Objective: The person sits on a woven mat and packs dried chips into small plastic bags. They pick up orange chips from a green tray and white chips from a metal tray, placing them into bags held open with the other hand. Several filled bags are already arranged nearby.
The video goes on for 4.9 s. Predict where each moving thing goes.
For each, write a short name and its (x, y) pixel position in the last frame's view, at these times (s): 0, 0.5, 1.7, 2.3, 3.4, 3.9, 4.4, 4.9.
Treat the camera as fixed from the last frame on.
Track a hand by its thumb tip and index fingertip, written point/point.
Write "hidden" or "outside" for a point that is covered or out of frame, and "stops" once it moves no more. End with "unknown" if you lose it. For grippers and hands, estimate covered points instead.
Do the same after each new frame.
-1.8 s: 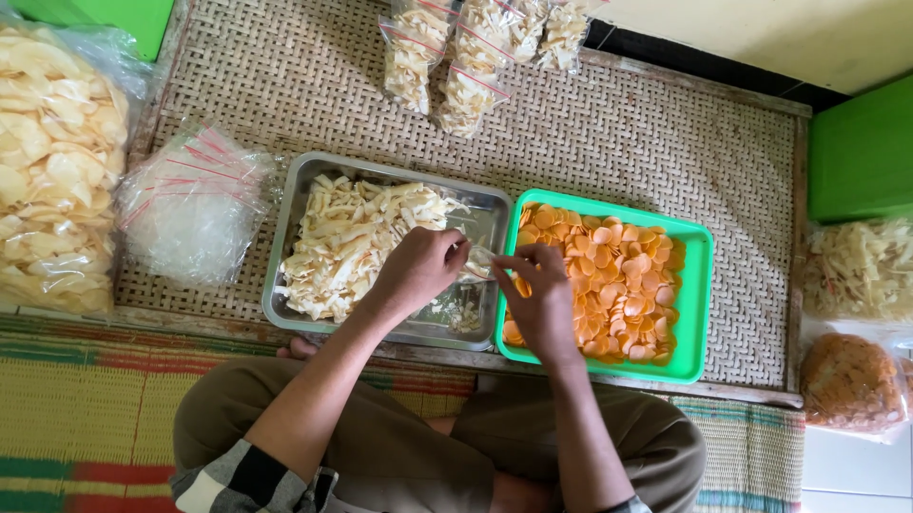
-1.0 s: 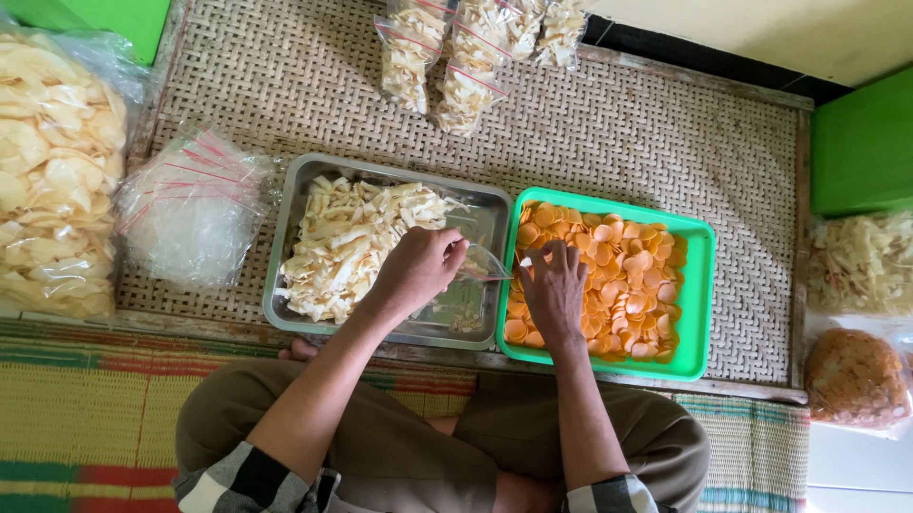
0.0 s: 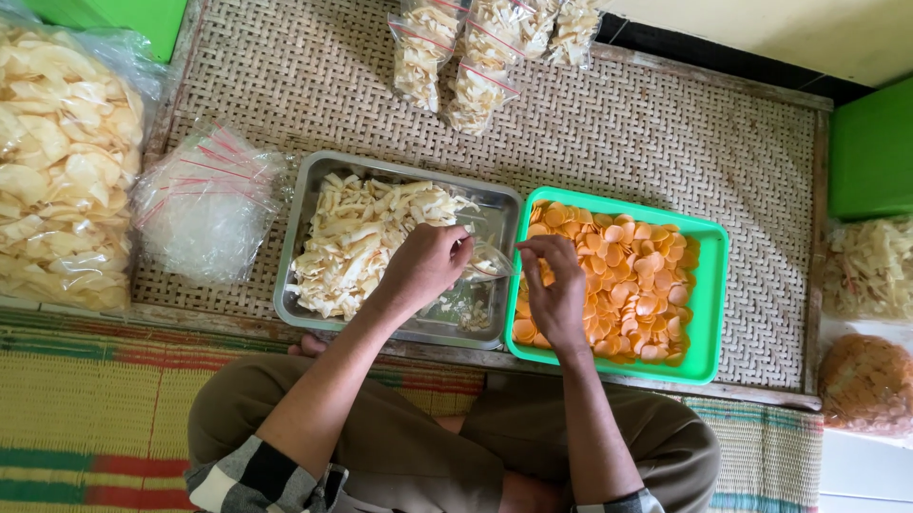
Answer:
right hand: (526, 248)/(518, 247) (495, 278)/(490, 278) (407, 310)/(424, 310) (452, 307)/(459, 304) (505, 268)/(499, 262) (499, 287)/(495, 288) (505, 295)/(503, 278) (415, 308)/(429, 311)

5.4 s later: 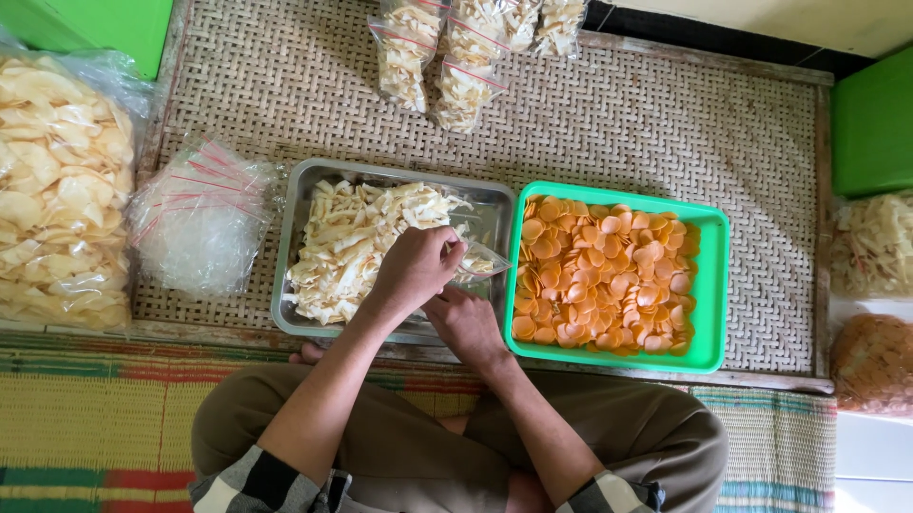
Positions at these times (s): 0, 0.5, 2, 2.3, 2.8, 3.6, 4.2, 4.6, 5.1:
left hand: (464, 247)/(457, 254) (461, 251)/(459, 256) (476, 259)/(474, 266) (476, 259)/(473, 266) (467, 263)/(465, 271) (465, 261)/(458, 269) (462, 259)/(464, 263) stops
right hand: (428, 306)/(435, 312) (491, 297)/(487, 285) (423, 318)/(432, 315) (431, 312)/(438, 318) (492, 294)/(490, 285) (474, 299)/(488, 280) (501, 290)/(493, 289) (498, 290)/(499, 293) (499, 291)/(503, 279)

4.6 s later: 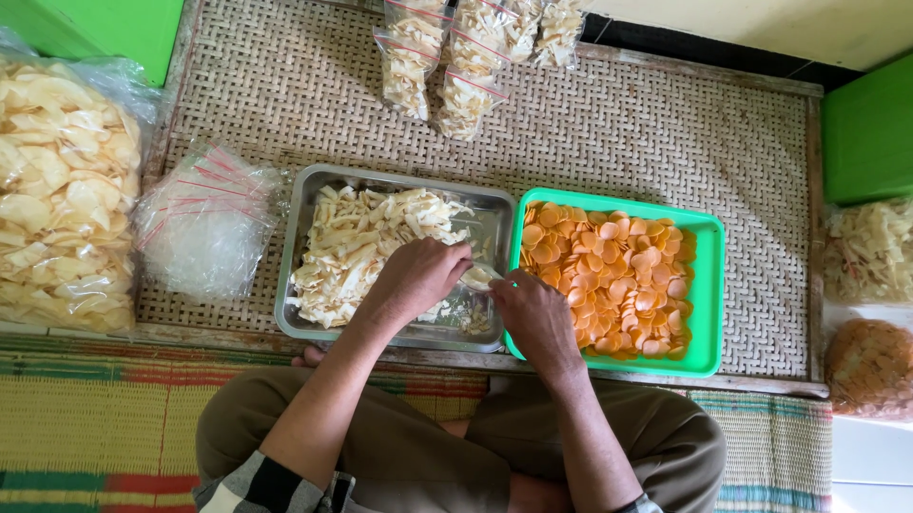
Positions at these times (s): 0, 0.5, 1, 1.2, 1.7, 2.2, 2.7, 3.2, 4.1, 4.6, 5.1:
small clear zip bag: (479, 275) (482, 273) (483, 269) (483, 268) (483, 266) (481, 264) (486, 266) (498, 261) (466, 235) (464, 232) (460, 243)
pile of white chip strips: (368, 249) (368, 249) (368, 249) (368, 249) (368, 249) (368, 249) (368, 249) (372, 252) (406, 263) stops
left hand: (460, 268)/(465, 267) (470, 261)/(464, 265) (465, 253)/(464, 260) (467, 252)/(463, 257) (470, 253)/(464, 255) (469, 250)/(463, 254) (472, 254)/(467, 261) (478, 249)/(474, 256) (441, 219)/(441, 225) (438, 222)/(438, 227) (437, 234)/(436, 241)
right hand: (496, 295)/(497, 297) (497, 296)/(501, 283) (422, 317)/(428, 319) (431, 322)/(431, 312) (420, 304)/(430, 316) (427, 303)/(436, 314) (395, 295)/(395, 286) (388, 251)/(377, 232) (418, 317)/(429, 308) (430, 317)/(434, 308) (432, 316)/(427, 292)

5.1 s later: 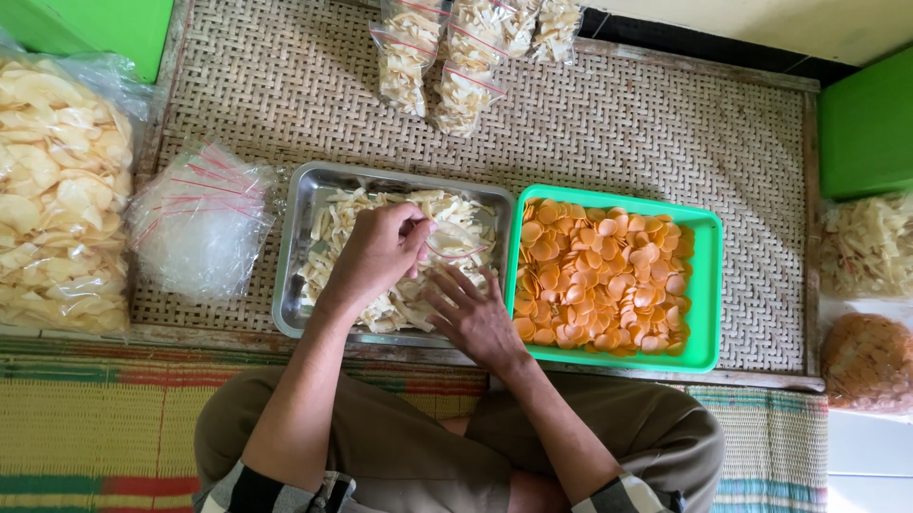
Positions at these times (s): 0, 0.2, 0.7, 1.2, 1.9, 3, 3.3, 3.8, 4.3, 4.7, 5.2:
small clear zip bag: (454, 239) (446, 244) (438, 249) (455, 254) (460, 259) (456, 260) (456, 261) (452, 263) (451, 259) (459, 258) (458, 255)
left hand: (431, 230)/(430, 237) (422, 232)/(415, 237) (407, 238)/(411, 237) (431, 248)/(438, 249) (440, 238)/(441, 241) (431, 248)/(434, 257) (427, 247)/(427, 257) (423, 243)/(422, 251) (430, 250)/(430, 249) (444, 251)/(449, 246) (444, 244)/(447, 239)
right hand: (427, 314)/(421, 289) (451, 298)/(451, 281) (458, 290)/(458, 290) (484, 269)/(478, 265) (456, 285)/(458, 289) (481, 296)/(475, 285) (474, 295)/(474, 287) (471, 295)/(472, 291) (468, 287)/(468, 286) (492, 275)/(495, 269) (465, 276)/(462, 268)

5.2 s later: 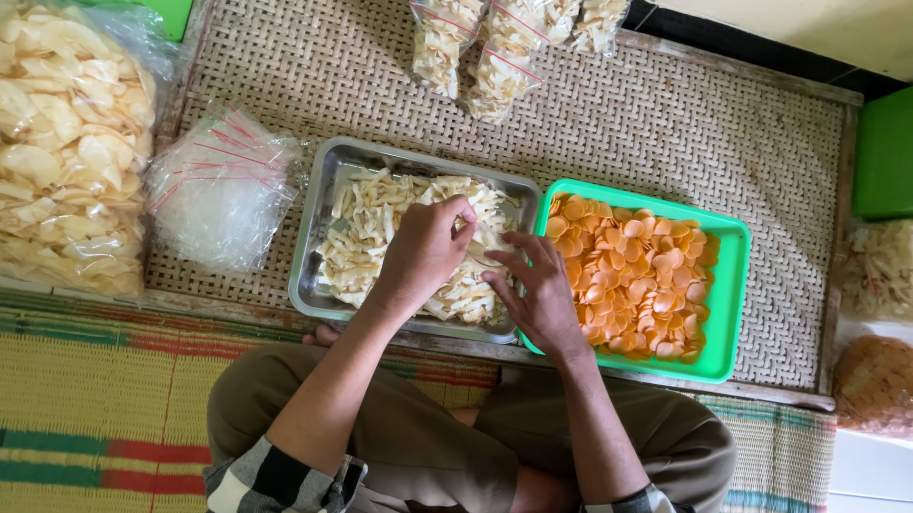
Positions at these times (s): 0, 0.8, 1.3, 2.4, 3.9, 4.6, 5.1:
right hand: (492, 265)/(488, 256) (519, 277)/(532, 258) (498, 287)/(497, 281) (536, 245)/(531, 237) (498, 294)/(501, 288) (504, 298)/(504, 294) (539, 263)/(531, 261)

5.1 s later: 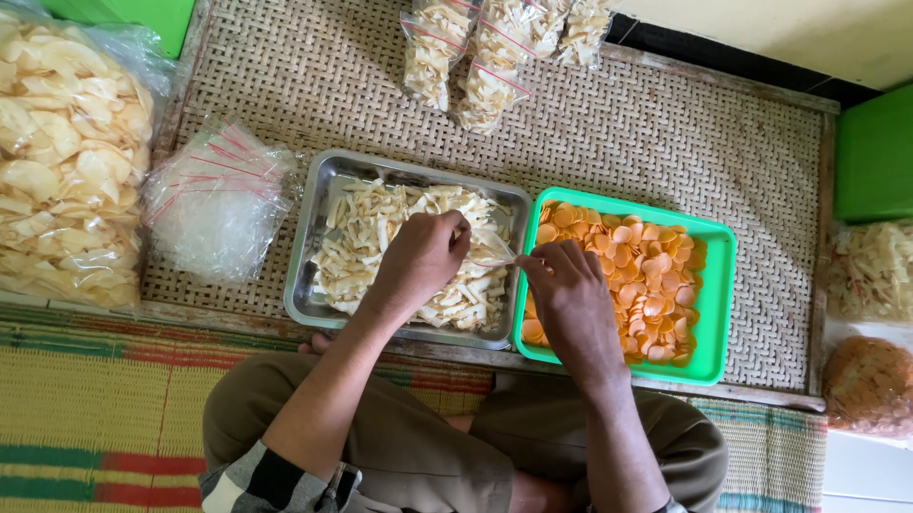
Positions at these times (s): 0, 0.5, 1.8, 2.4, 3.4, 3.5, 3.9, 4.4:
left hand: (468, 236)/(467, 238) (472, 234)/(470, 241) (474, 238)/(475, 237) (465, 243)/(466, 242) (477, 251)/(477, 247) (477, 250)/(477, 247) (482, 252)/(470, 256) (482, 245)/(466, 251)
right hand: (531, 270)/(523, 268) (500, 252)/(489, 253) (498, 295)/(504, 288) (520, 302)/(516, 296) (496, 274)/(489, 271) (495, 279)/(492, 272) (509, 282)/(499, 282) (522, 280)/(525, 267)

